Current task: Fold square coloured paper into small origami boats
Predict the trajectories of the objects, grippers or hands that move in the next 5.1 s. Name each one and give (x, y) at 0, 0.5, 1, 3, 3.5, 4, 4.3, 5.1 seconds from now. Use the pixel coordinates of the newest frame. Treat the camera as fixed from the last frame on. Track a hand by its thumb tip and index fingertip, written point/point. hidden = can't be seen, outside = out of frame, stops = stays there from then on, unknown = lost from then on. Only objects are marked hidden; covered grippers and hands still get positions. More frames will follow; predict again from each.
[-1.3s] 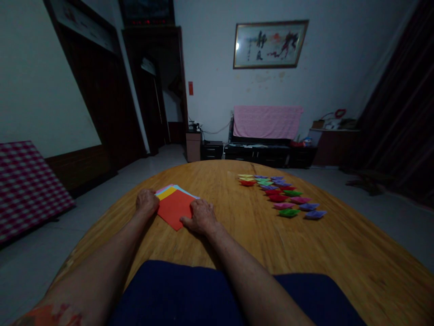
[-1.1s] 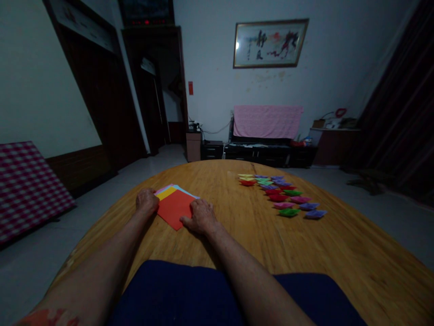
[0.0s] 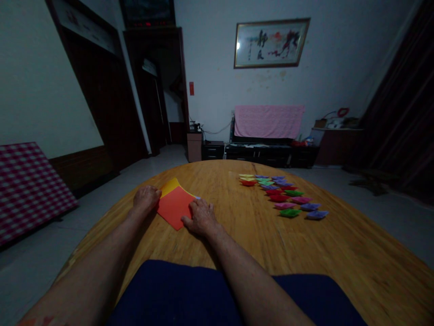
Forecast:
yellow square paper sheet: (171, 187) (172, 184) (172, 185) (228, 199) (228, 191) (232, 190) (232, 195) (229, 186)
left hand: (157, 192)/(158, 198) (160, 188)/(162, 186) (159, 187)/(160, 189) (220, 184)/(217, 178) (220, 187)/(220, 188) (225, 190)/(224, 186) (224, 197)/(225, 189) (222, 187)/(221, 185)
right hand: (181, 217)/(188, 210) (181, 217)/(188, 211) (181, 217)/(188, 210) (236, 197)/(234, 194) (238, 190)/(236, 188) (240, 199)/(246, 185) (239, 204)/(235, 189) (236, 195)/(236, 192)

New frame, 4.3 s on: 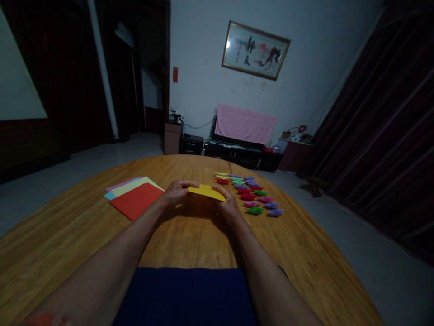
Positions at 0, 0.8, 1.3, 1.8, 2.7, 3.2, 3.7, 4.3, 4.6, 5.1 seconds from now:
yellow square paper sheet: (206, 192) (205, 183) (207, 187) (206, 189) (205, 190) (205, 191) (205, 192) (205, 192) (204, 195) (200, 203)
left hand: (198, 193)/(200, 185) (197, 183)/(197, 181) (199, 188)/(199, 184) (197, 185)/(195, 189) (197, 183)/(190, 192) (197, 184)/(189, 193) (196, 186)/(189, 195) (196, 186)/(189, 195) (197, 188)/(195, 188) (200, 195)/(200, 197)
right hand: (212, 201)/(210, 186) (211, 193)/(211, 189) (216, 190)/(214, 192) (216, 191)/(217, 200) (217, 189)/(216, 195) (218, 189)/(218, 197) (218, 190)/(219, 198) (218, 190)/(217, 196) (216, 191)/(215, 195) (211, 194)/(207, 197)

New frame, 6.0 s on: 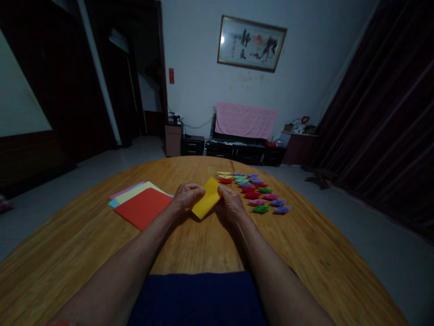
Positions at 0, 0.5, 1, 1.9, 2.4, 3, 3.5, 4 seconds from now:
yellow square paper sheet: (207, 198) (209, 196) (207, 195) (204, 189) (203, 189) (206, 193) (206, 201) (205, 201)
left hand: (206, 193)/(206, 194) (206, 191)/(206, 192) (204, 190)/(203, 191) (200, 185)/(199, 187) (198, 183)/(197, 185) (203, 187)/(201, 189) (205, 194)/(205, 194) (204, 194)/(202, 195)
right hand: (218, 186)/(215, 188) (215, 188)/(215, 192) (210, 196)/(209, 195) (203, 207)/(200, 203) (202, 212)/(198, 204) (209, 200)/(208, 197) (217, 190)/(217, 194) (213, 198)/(211, 194)

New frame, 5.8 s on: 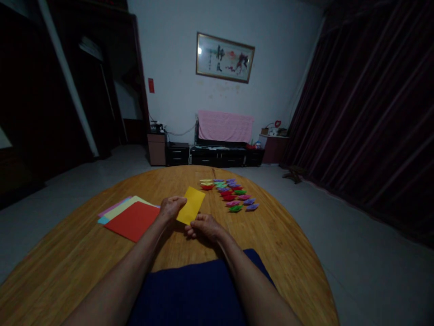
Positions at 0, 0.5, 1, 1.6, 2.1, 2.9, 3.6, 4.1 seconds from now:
left hand: (188, 201)/(188, 203) (188, 201)/(187, 203) (192, 206)/(191, 208) (189, 205)/(188, 205) (188, 207)/(187, 207) (194, 212)/(198, 203) (196, 206)/(194, 198) (195, 208)/(192, 197)
right hand: (189, 225)/(188, 225) (189, 226)/(186, 224) (202, 214)/(203, 203) (202, 215)/(197, 208) (202, 214)/(195, 212) (207, 209)/(203, 210) (202, 206)/(202, 204) (202, 206)/(202, 207)

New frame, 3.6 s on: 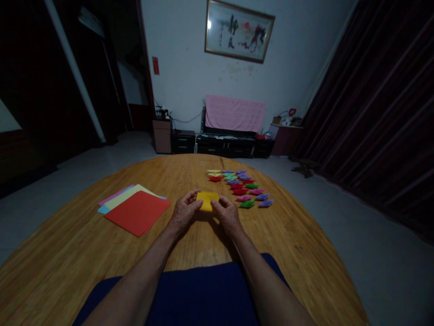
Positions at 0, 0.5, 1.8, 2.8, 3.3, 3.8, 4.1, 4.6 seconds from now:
yellow square paper sheet: (207, 200) (206, 203) (206, 208) (206, 210) (207, 211) (210, 208) stops
left hand: (204, 201)/(202, 191) (203, 202)/(200, 189) (201, 206)/(202, 196) (200, 208)/(204, 200) (202, 208)/(205, 210) (210, 212)/(212, 216) stops
right hand: (211, 200)/(210, 198) (211, 201)/(210, 201) (216, 203)/(213, 208) (216, 206)/(214, 207) (216, 206)/(214, 207) (216, 205)/(214, 207) (222, 210)/(216, 211) (220, 212)/(216, 217)

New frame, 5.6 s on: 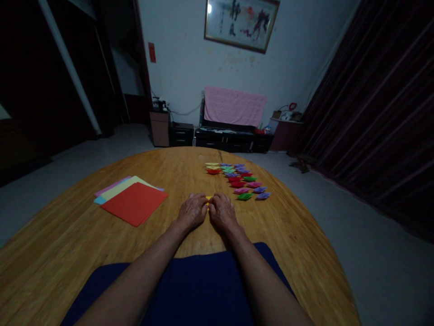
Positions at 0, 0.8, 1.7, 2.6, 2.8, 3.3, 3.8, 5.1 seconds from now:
yellow square paper sheet: (209, 200) (204, 203) (204, 203) (204, 203) (205, 203) (204, 203) (202, 202) (204, 193)
left hand: (206, 205)/(209, 205) (195, 206)/(200, 199) (199, 205)/(199, 198) (199, 205)/(201, 197) (199, 205)/(201, 197) (198, 206)/(199, 195) (197, 205)/(198, 191) (198, 197)/(195, 184)
right hand: (212, 204)/(209, 203) (214, 206)/(210, 202) (213, 206)/(209, 201) (213, 207)/(206, 200) (215, 207)/(210, 198) (210, 206)/(211, 199) (210, 203)/(206, 200) (210, 193)/(211, 188)

